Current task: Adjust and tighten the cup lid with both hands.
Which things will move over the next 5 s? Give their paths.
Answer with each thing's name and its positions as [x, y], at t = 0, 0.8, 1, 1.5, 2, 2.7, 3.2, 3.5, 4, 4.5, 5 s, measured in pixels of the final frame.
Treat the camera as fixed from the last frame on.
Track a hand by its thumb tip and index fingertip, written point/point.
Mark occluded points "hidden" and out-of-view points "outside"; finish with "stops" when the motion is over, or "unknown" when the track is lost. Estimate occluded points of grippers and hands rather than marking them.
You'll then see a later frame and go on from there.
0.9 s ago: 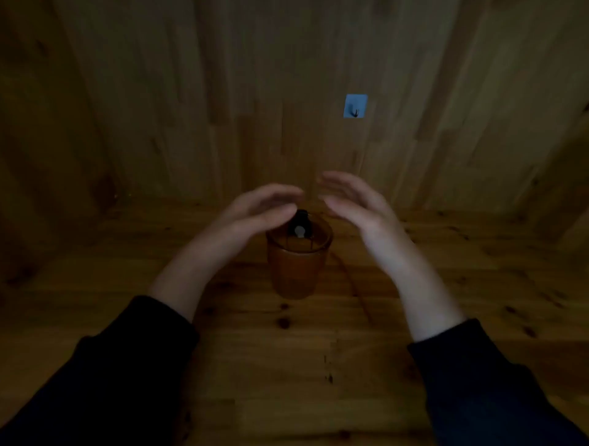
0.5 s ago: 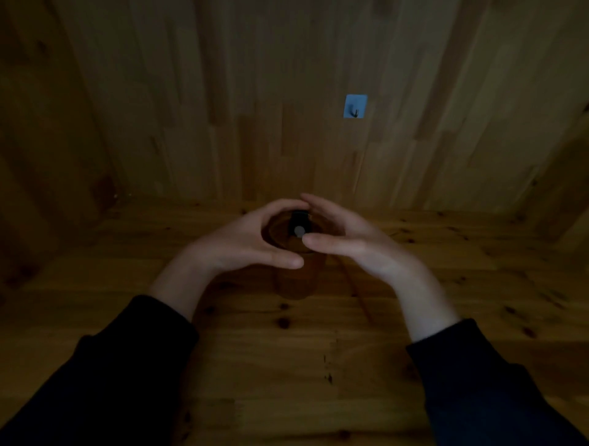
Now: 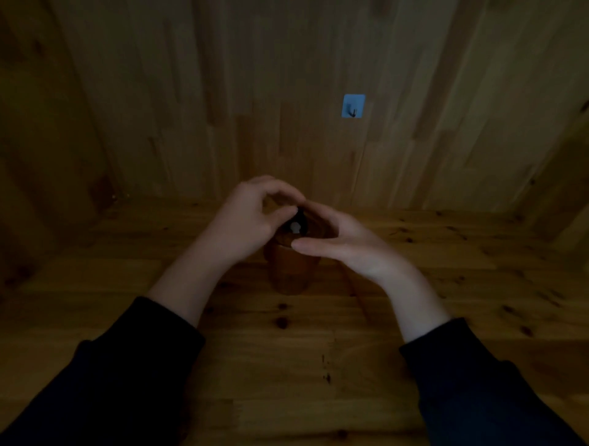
left hand: [294, 207]/[306, 199] [293, 218]/[304, 219] [294, 217]/[304, 219] [298, 213]/[300, 216] [293, 216]/[301, 225] [296, 216]/[302, 223] [295, 219]/[300, 225] [298, 210]/[308, 216] [304, 229]/[311, 205] [302, 235]/[308, 205] [304, 262]/[307, 197]
right hand: [288, 244]/[291, 204] [286, 243]/[288, 205] [287, 243]/[289, 204] [292, 244]/[292, 203] [289, 243]/[287, 210] [288, 244]/[286, 208] [292, 243]/[290, 206] [292, 243]/[290, 208] [288, 241]/[292, 202] [291, 235]/[297, 193] [337, 202]/[333, 201]

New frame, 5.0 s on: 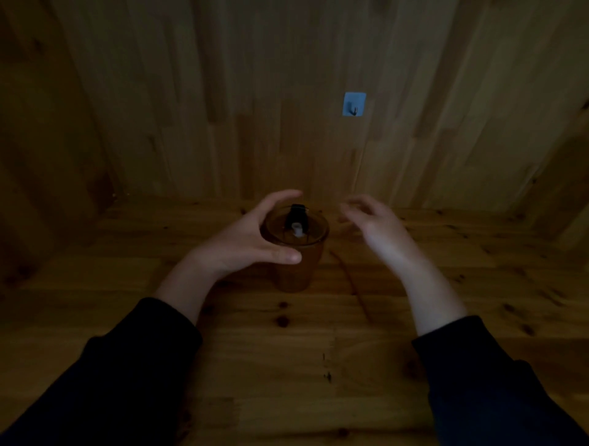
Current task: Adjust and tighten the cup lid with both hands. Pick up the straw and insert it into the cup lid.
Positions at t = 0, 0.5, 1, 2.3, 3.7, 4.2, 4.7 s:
amber drinking straw: [353, 284] [353, 284] [354, 283] [376, 186] [325, 180] [312, 196] [298, 214]
right hand: [338, 201]/[334, 199] [331, 260]/[335, 249] [339, 264]/[342, 261] [397, 156]/[393, 155] [338, 158]/[347, 153] [321, 176]/[329, 169] [299, 203]/[306, 198]

